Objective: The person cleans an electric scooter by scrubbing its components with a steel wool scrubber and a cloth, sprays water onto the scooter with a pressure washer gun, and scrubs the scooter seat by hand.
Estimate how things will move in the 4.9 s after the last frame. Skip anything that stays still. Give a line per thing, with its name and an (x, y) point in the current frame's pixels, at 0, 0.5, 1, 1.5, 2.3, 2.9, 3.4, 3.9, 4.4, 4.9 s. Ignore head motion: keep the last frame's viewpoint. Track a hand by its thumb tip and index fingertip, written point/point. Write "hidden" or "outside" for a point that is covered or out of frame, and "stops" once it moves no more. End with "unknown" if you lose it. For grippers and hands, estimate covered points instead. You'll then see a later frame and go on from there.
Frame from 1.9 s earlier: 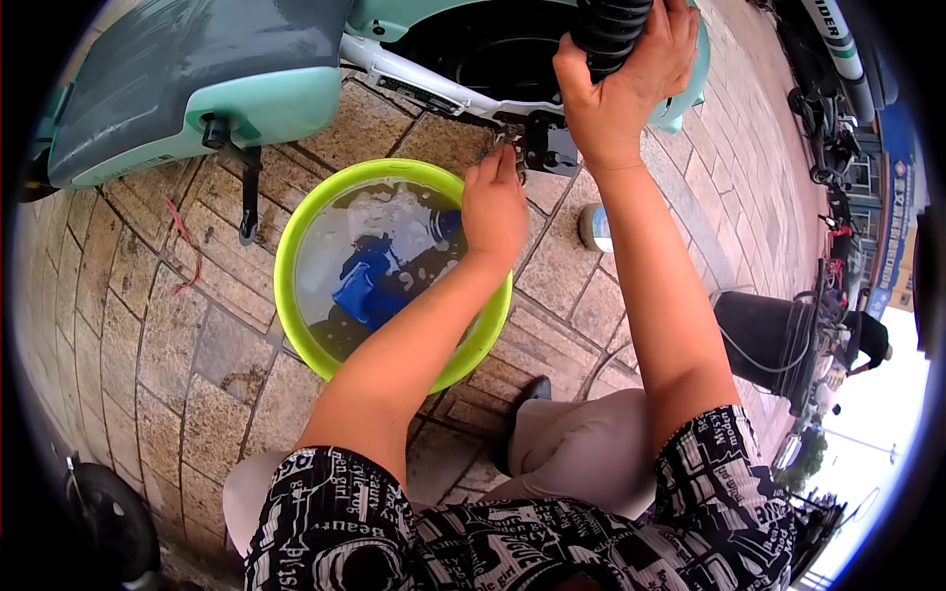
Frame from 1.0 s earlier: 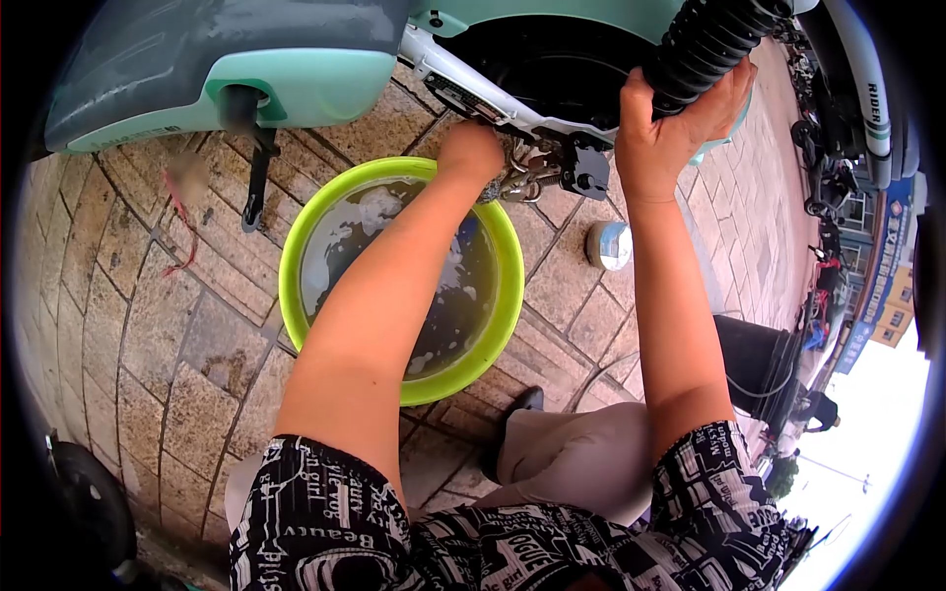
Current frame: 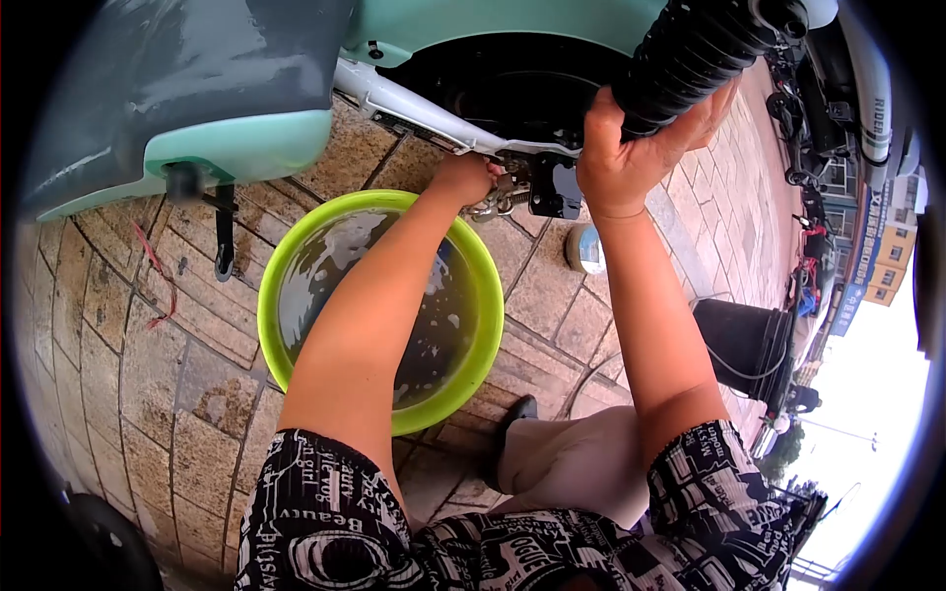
steel wool scrubber: (488, 192) (487, 181) (510, 295) (531, 262) (504, 249) (512, 241) (519, 276) (529, 239) (526, 232) (512, 242)
left hand: (488, 175)/(486, 172) (460, 191)/(467, 166) (502, 298)/(505, 278) (511, 249)/(492, 255) (501, 207)/(478, 209) (513, 213)/(487, 213) (504, 241)/(481, 247) (542, 346)/(523, 335) (559, 363)/(543, 349) (515, 339)/(504, 328)
right hand: (605, 85)/(702, 57) (643, 150)/(709, 106) (497, 330)/(512, 268) (532, 273)/(535, 254) (511, 222)/(498, 209) (514, 217)/(503, 210) (522, 256)/(511, 228) (543, 210)/(538, 208) (540, 209)/(536, 207) (525, 219)/(524, 217)

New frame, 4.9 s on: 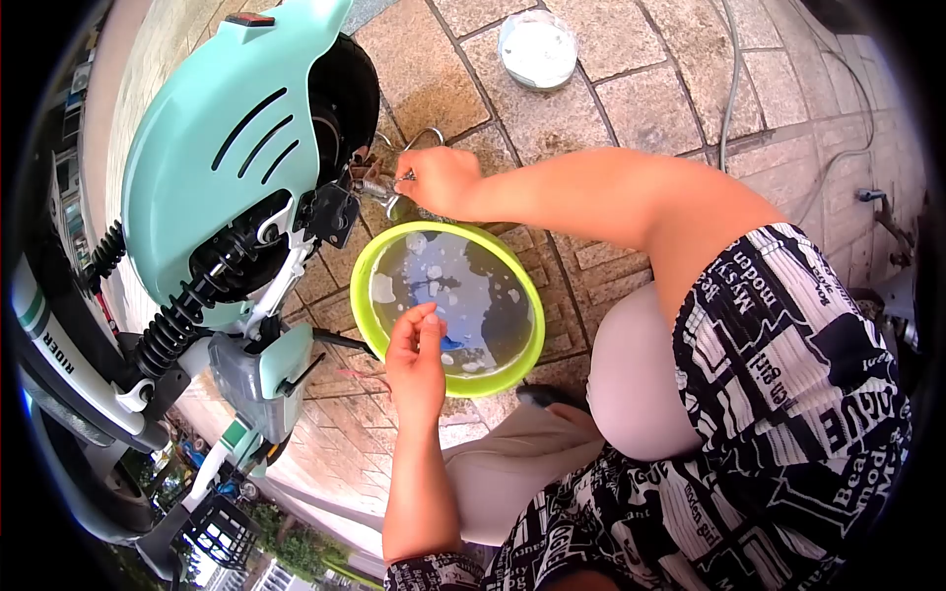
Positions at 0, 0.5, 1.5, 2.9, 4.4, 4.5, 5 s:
steel wool scrubber: (418, 207) (465, 214) (393, 134) hidden (429, 161) (420, 194) (434, 171)
left hand: (433, 318)/(433, 306) (462, 291)/(475, 281) (453, 281)/(464, 271) (400, 240)/(405, 233) (322, 256)/(333, 240) (305, 245)/(320, 228) (319, 218)/(320, 229)
right hand: (399, 188)/(405, 179) (423, 182)/(428, 171) (342, 87)/(348, 98) (348, 187)/(344, 183) (391, 129)/(398, 127) (379, 163)/(380, 164) (386, 148)/(396, 156)

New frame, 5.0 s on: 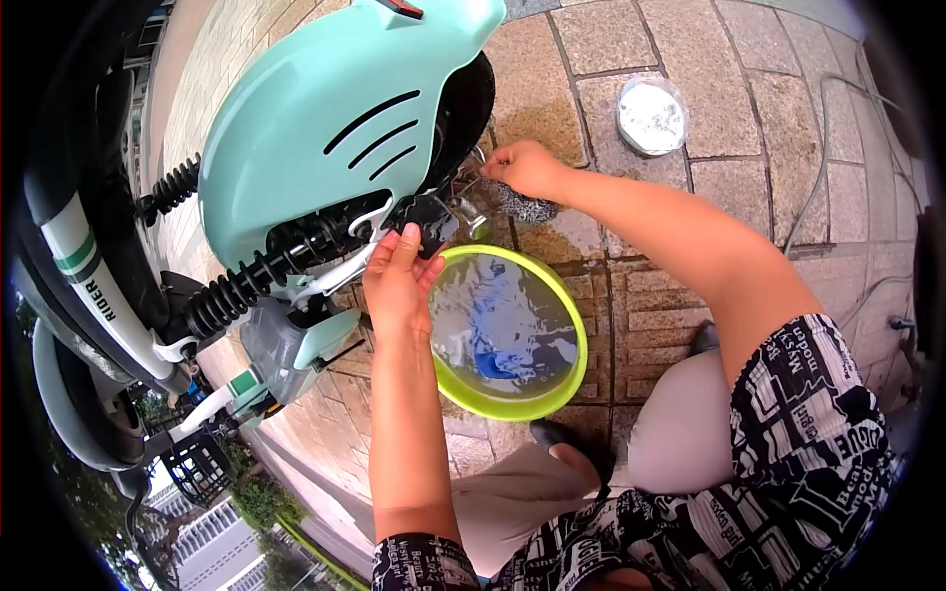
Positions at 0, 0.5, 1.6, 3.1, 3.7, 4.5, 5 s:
steel wool scrubber: (526, 204) (501, 296) (361, 217) (649, 231) (634, 125) (325, 366) (350, 365)
black pedal crank arm: (340, 353) (340, 353) (340, 353) (335, 349) (333, 349) (322, 361) (313, 368)
left hand: (412, 224)/(408, 232) (434, 281)/(436, 263) (360, 324)/(357, 316) (338, 355)/(336, 349) (340, 352)/(335, 351) (311, 389)/(315, 381) (294, 393)/(298, 387)
right hand: (487, 168)/(493, 177) (529, 330)/(514, 313) (376, 200)/(327, 208) (613, 218)/(595, 198) (664, 136)/(650, 133) (346, 365)/(332, 369) (349, 360)/(345, 360)

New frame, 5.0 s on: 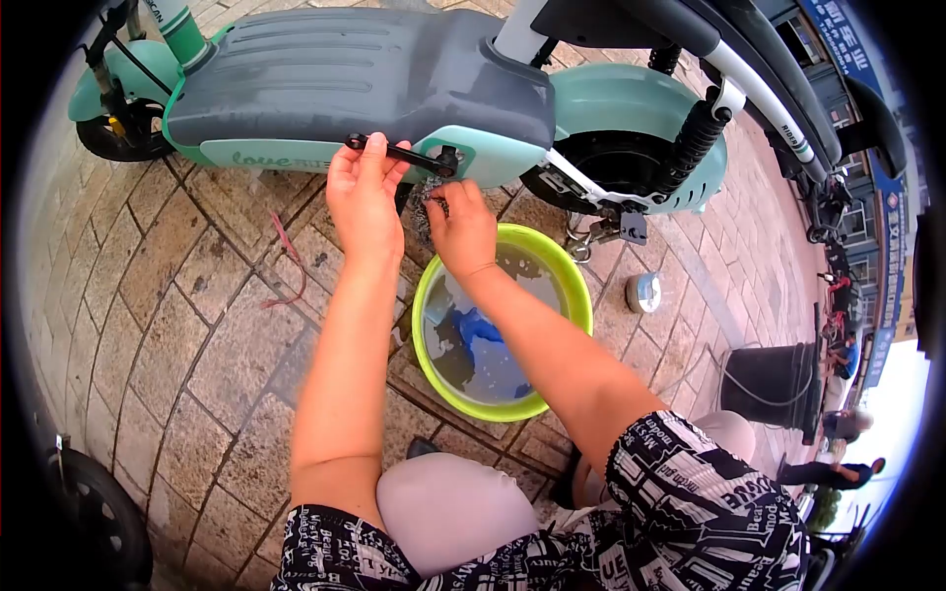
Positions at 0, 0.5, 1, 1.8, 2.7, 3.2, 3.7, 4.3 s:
steel wool scrubber: (424, 208) (461, 208) (494, 189) (469, 250) (479, 215) (506, 206) (523, 213) (352, 217)
black pedal crank arm: (399, 154) (400, 152) (405, 157) (436, 180) stops
left hand: (376, 133)/(371, 137) (377, 136)/(376, 138) (359, 134)/(369, 135) (471, 248)/(460, 229) (453, 190)/(452, 197) (490, 174)/(485, 183) (523, 177)/(510, 189) (338, 198)/(326, 202)
right hand: (434, 203)/(443, 199) (472, 194)/(490, 197) (500, 202)/(519, 184) (485, 266)/(485, 244) (730, 110)/(691, 106) stops

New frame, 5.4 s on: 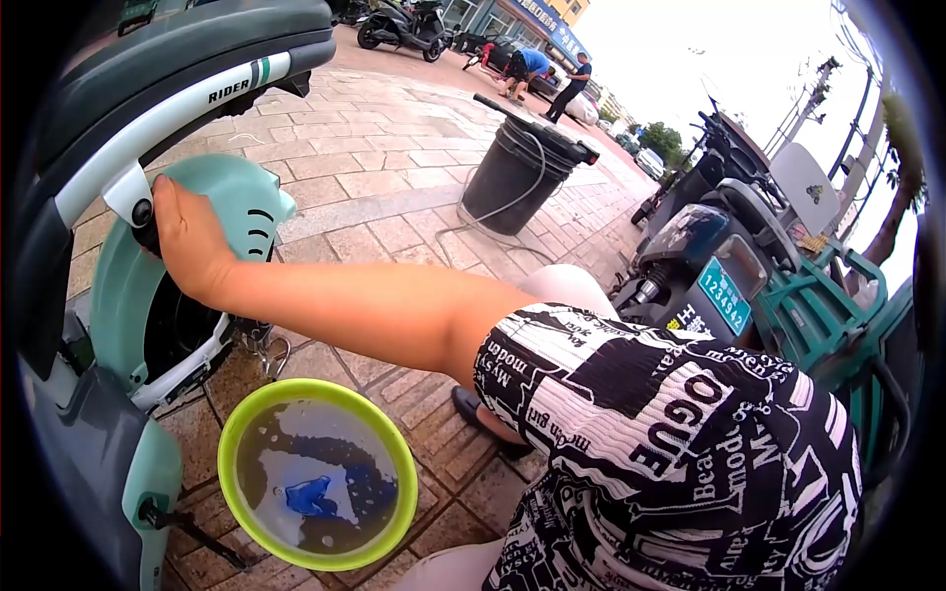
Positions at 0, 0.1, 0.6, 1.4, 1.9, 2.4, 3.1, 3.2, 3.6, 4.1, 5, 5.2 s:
steel wool scrubber: hidden hidden hidden (166, 568) hidden (158, 571) (167, 556) outside hidden hidden (65, 423) (83, 440)
black pedal crank arm: (167, 519) (167, 519) (167, 519) (167, 519) (167, 519) (167, 519) (155, 478) (172, 497) stops
right hand: (164, 178)/(161, 216) (163, 181)/(163, 212) (158, 193)/(162, 215) (164, 182)/(156, 218) (162, 180)/(143, 202) (164, 185)/(149, 197) (169, 177)/(147, 212) (168, 178)/(146, 213) (169, 175)/(148, 221) (164, 183)/(150, 231) (159, 191)/(161, 222) (167, 254)/(169, 213)

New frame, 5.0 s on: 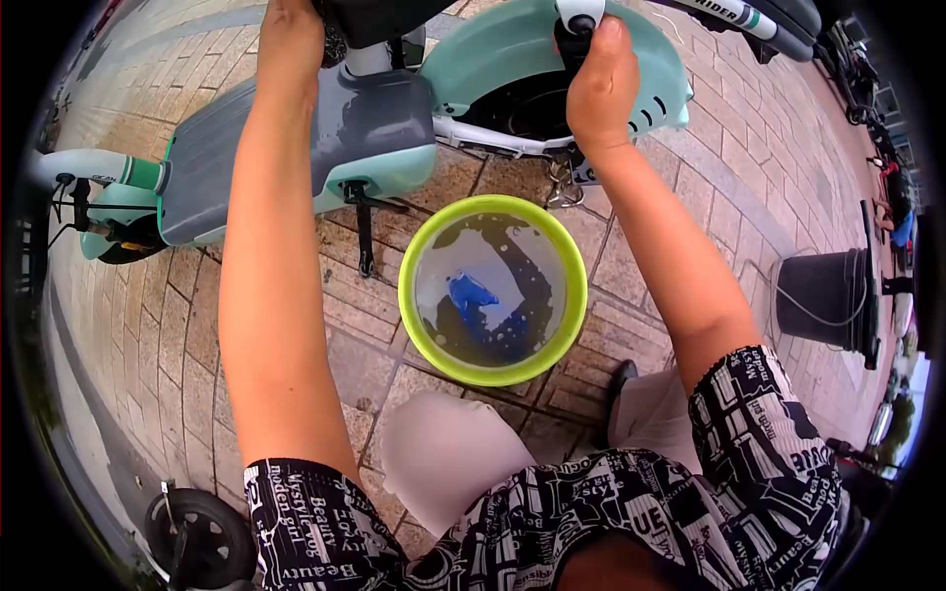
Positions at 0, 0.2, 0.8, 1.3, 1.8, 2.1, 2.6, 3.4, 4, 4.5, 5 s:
steel wool scrubber: (349, 91) (357, 114) hidden hidden hidden hidden hidden hidden hidden hidden hidden
blue cloth: (470, 294) (470, 294) (472, 298) (468, 312) (420, 233) outside outside outside (364, 101) (481, 126) hidden
left hand: outside (365, 81)/(370, 74) (459, 277)/(457, 261) (453, 272)/(490, 282) (370, 212)/(411, 203) unknown
right hand: (608, 24)/(586, 41) (581, 74)/(605, 46) (486, 301)/(492, 290) (476, 308)/(479, 309) (561, 219)/(568, 203) (596, 117)/(635, 69) (576, 108)/(624, 56) (572, 107)/(614, 57) (575, 111)/(616, 59) (576, 115)/(617, 59) (585, 116)/(620, 60)

